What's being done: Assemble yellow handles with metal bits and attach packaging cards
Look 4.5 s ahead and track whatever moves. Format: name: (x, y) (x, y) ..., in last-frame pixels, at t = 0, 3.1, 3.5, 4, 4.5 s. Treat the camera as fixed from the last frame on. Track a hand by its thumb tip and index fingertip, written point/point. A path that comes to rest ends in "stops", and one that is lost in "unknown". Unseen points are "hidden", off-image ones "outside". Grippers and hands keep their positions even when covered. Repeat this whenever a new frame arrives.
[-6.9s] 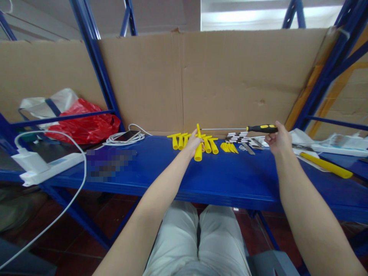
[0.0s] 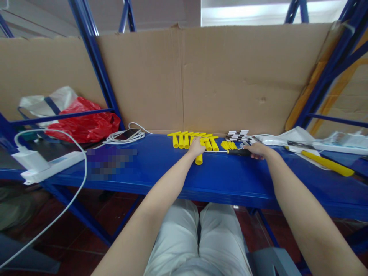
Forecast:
black and white packaging card: hidden hidden hidden (259, 133) (251, 115)
left hand: (202, 148)/(203, 137) (193, 140)/(195, 141) stops
right hand: (242, 146)/(247, 155) (252, 139)/(250, 134) (249, 137)/(247, 134) (255, 137)/(256, 133) (249, 126)/(249, 125)

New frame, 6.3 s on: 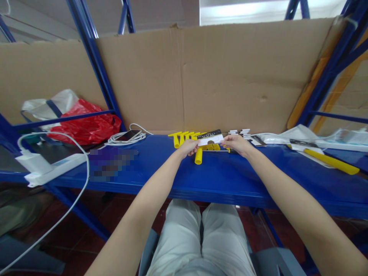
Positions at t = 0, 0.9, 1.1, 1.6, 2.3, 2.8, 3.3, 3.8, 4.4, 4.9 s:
yellow scraper handle: (199, 154) (199, 149) (195, 143) (191, 136) (215, 143) (222, 153) (222, 158) (226, 157) (223, 158) (222, 156)
left hand: (200, 140)/(198, 147) (199, 142)/(200, 142) (196, 136)/(195, 137) (187, 130)/(186, 132) (202, 132)/(203, 131) (209, 134)/(210, 133) (199, 127)/(207, 130) (206, 134)/(207, 132) (207, 138)/(208, 137) (205, 138)/(205, 135)
right hand: (219, 143)/(222, 142) (219, 145)/(223, 144) (221, 142)/(224, 142) (218, 140)/(224, 140) (218, 136)/(225, 138) (218, 135)/(225, 137) (218, 135)/(226, 137) (224, 135)/(231, 135) (224, 137)/(229, 137) (219, 138)/(222, 137)

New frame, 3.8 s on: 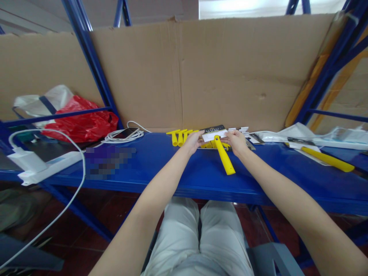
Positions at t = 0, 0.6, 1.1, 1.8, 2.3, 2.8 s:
yellow scraper handle: (224, 155) (222, 156) (220, 154) (223, 156) (232, 145) (304, 140)
black and white packaging card: (214, 133) (213, 135) (210, 135) (208, 136) (225, 120) (297, 115)
right hand: (223, 133)/(229, 133) (223, 135)/(227, 134) (217, 135)/(220, 135) (212, 147)/(206, 144) (224, 134)/(220, 129) (290, 130)/(291, 124)

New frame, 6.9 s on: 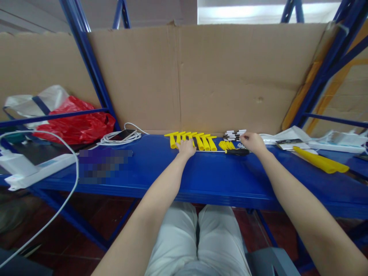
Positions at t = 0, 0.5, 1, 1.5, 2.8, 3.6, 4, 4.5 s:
yellow scraper handle: (190, 139) (190, 139) (195, 132) (221, 132) (213, 146) (208, 144) stops
left hand: (195, 147)/(194, 141) (194, 142)/(196, 139) (194, 134)/(194, 129) (209, 135)/(213, 131) (209, 151)/(215, 141) (203, 149)/(209, 142) stops
right hand: (241, 137)/(238, 140) (239, 139)/(236, 141) (238, 139)/(236, 142) (242, 126)/(240, 127) (224, 142)/(220, 139) (250, 140)/(247, 139) (246, 148)/(251, 151) (244, 146)/(252, 148)

